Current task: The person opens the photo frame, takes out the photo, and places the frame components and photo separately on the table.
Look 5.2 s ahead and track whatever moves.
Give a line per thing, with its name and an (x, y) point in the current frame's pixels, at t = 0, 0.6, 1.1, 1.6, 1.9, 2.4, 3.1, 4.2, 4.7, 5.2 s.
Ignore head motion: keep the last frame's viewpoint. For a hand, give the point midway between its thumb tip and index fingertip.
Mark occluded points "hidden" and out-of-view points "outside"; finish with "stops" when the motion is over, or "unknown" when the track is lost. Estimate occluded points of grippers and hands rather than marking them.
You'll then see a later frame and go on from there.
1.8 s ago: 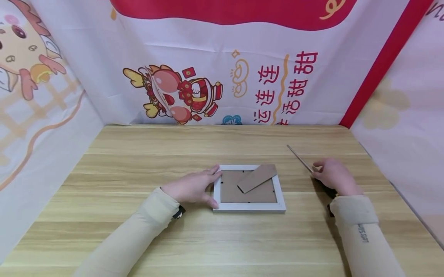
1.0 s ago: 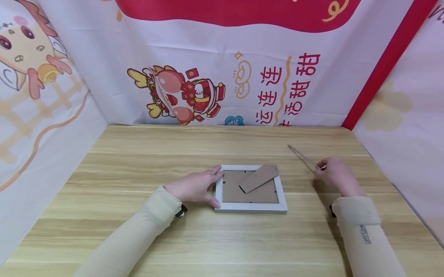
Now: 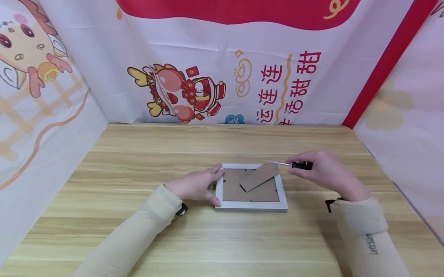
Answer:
screwdriver with black and yellow handle: (287, 165) (279, 175) (273, 178) (270, 178) (269, 178) (269, 176) (252, 163) (255, 160) (238, 157) (226, 155)
right hand: (284, 168) (279, 179) (274, 181) (270, 182) (270, 182) (269, 178) (253, 166) (258, 146) (236, 141) (219, 140)

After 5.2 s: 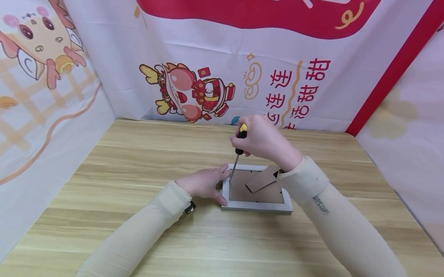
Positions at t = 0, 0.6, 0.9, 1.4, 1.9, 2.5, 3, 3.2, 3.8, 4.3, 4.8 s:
screwdriver with black and yellow handle: (238, 155) (235, 155) (239, 153) (235, 153) (235, 153) (235, 153) (239, 154) (244, 155) (264, 161) (266, 162) (251, 154)
right hand: (232, 140) (228, 140) (233, 138) (227, 138) (227, 138) (228, 139) (233, 139) (241, 140) (269, 147) (270, 147) (250, 140)

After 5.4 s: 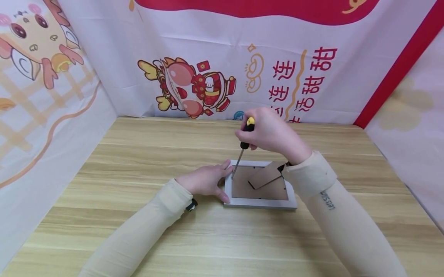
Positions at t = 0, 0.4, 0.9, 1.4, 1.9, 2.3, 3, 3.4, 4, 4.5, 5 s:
screwdriver with black and yellow handle: (242, 150) (240, 151) (244, 155) (273, 151) (327, 145) (329, 161) (327, 174) (328, 175) stops
right hand: (236, 135) (232, 136) (240, 148) (276, 148) (327, 150) (330, 165) (326, 179) (326, 178) (309, 175) (290, 195) (287, 200)

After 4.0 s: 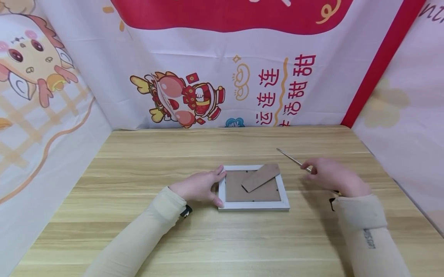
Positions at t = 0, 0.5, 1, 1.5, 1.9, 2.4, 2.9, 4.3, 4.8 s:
screwdriver with black and yellow handle: (309, 170) (309, 170) (309, 170) (309, 170) (309, 170) (309, 170) (309, 170) (311, 172) (310, 156)
left hand: (223, 188) (222, 184) (218, 182) (214, 188) (219, 191) (225, 200) (227, 204) (222, 193) (222, 193)
right hand: (298, 174) (281, 195) (278, 200) (278, 191) (275, 175) (267, 167) (251, 163) (312, 177) (307, 161)

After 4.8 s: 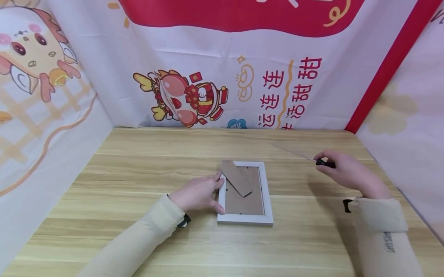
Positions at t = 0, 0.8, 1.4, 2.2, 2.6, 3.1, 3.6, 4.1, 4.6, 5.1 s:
screwdriver with black and yellow handle: (314, 161) (281, 183) (274, 186) (273, 188) (272, 186) (255, 174) (280, 174) (274, 184) (272, 182) (270, 180)
right hand: (309, 165) (279, 187) (273, 190) (272, 189) (271, 187) (260, 176) (278, 180) (275, 187) (275, 186) (272, 183)

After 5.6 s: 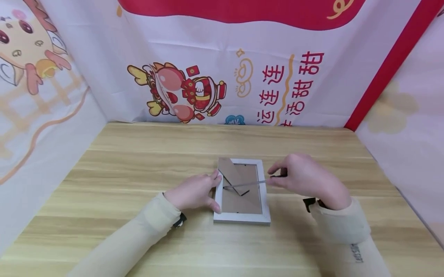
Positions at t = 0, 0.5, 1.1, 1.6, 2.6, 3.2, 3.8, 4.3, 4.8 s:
screwdriver with black and yellow handle: (266, 181) (254, 167) (243, 163) (266, 172) (241, 164) (230, 161) (239, 161) (252, 163) (249, 161)
right hand: (264, 181) (252, 157) (238, 154) (274, 163) (244, 153) (225, 150) (235, 148) (252, 149) (249, 148)

